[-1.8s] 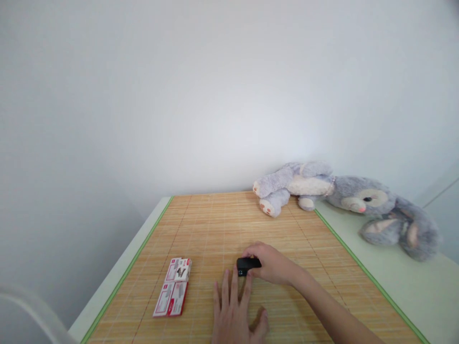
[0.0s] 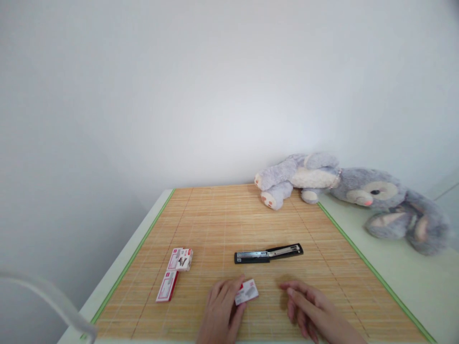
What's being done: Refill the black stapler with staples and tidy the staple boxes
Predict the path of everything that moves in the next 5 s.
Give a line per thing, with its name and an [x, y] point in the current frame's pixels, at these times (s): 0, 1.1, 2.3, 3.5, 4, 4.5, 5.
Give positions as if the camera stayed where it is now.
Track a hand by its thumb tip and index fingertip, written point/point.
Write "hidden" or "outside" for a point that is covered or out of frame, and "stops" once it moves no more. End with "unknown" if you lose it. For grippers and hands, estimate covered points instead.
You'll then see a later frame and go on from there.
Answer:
red and white staple box with gray picture: [246, 291] [255, 289] [251, 289] [265, 289] [269, 290] stops
left hand: [240, 305]/[245, 280] [245, 300]/[247, 283] [247, 302]/[248, 284] [256, 302]/[257, 281] [258, 302]/[256, 293] [260, 300]/[261, 289] [256, 298]/[258, 291]
right hand: [288, 289]/[280, 291] [265, 290]/[262, 291] [255, 290]/[256, 293] [280, 298]/[273, 291] stops

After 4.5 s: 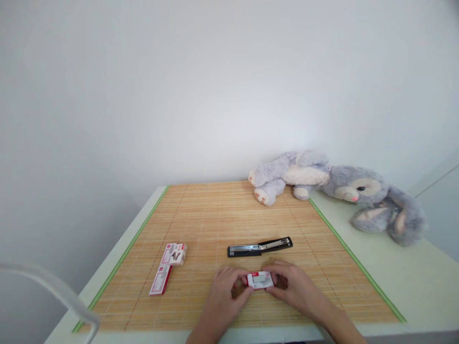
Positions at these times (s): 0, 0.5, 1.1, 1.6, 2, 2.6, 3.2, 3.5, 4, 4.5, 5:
black stapler: [260, 247] [260, 247] [260, 247] [260, 247] [260, 247] [270, 261] [272, 262] [272, 263] [272, 262] [265, 264] [250, 265]
left hand: [250, 290]/[251, 280] [246, 289]/[249, 282] [247, 287]/[251, 285] [249, 286]/[251, 282] [238, 274]/[236, 263] [244, 273]/[245, 259] [247, 277]/[248, 262] stops
right hand: [270, 288]/[264, 282] [271, 289]/[265, 282] [271, 288]/[265, 281] [271, 289]/[264, 280] [269, 288]/[260, 267] [256, 264]/[254, 264] [253, 267]/[249, 268] [259, 270]/[258, 271] [298, 266]/[290, 243] [277, 257]/[274, 246] [251, 272]/[243, 263]

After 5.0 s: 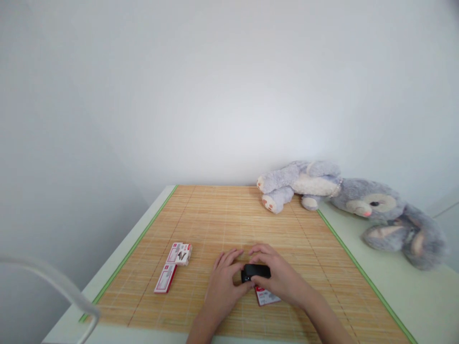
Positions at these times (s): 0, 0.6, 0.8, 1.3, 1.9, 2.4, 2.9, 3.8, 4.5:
black stapler: [256, 272] [274, 263] [277, 267] [271, 271] [263, 274] stops
red and white staple box with gray picture: [268, 295] [274, 303] [266, 298] [249, 285] [251, 284] [250, 282] [250, 282] hidden hidden
staple box with red-bordered label: [174, 253] [174, 253] [174, 253] [174, 253] [174, 253] [174, 253] [172, 251] [250, 282] [252, 282]
left hand: [253, 285]/[252, 270] [282, 330]/[284, 287] [274, 318]/[272, 288] [257, 310]/[253, 274] [258, 303]/[257, 274] [206, 271]/[203, 254] [176, 253]/[168, 247] [251, 303]/[249, 269] [258, 304]/[252, 279]
right hand: [257, 279]/[250, 269] [267, 254]/[268, 247] [270, 252]/[270, 249] [271, 266]/[265, 267] [264, 269]/[257, 264] [275, 264]/[266, 254] unknown

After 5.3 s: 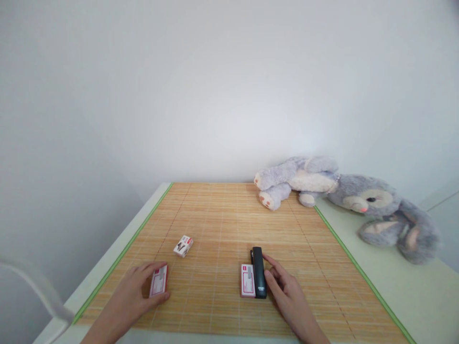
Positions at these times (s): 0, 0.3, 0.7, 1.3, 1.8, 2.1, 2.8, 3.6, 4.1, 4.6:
black stapler: [259, 272] [259, 272] [259, 272] [259, 272] [259, 272] [259, 272] [261, 271] [323, 267] stops
staple box with red-bordered label: [158, 281] [233, 278] [248, 278] [248, 279] [248, 279] [248, 279] [250, 279] [314, 271] [315, 277] [315, 276]
white staple box with stapler picture: [184, 247] [184, 247] [184, 247] [184, 247] [227, 250] [245, 252] [247, 256] [302, 251] stops
left hand: [168, 289]/[169, 265] [238, 300]/[236, 262] [257, 305]/[255, 266] [201, 250]/[197, 242] [225, 241]/[222, 238] [244, 245]/[244, 245] [245, 268]/[239, 254] [316, 275]/[295, 253] [306, 285]/[299, 251] [298, 281]/[297, 252]
right hand: [268, 271]/[263, 256] [268, 271]/[261, 258] [265, 272]/[260, 259] [267, 293]/[275, 261] [260, 304]/[263, 257] [259, 301]/[259, 259] [259, 298]/[256, 262] [323, 291]/[310, 262] [326, 298]/[313, 267] [330, 296]/[320, 257]

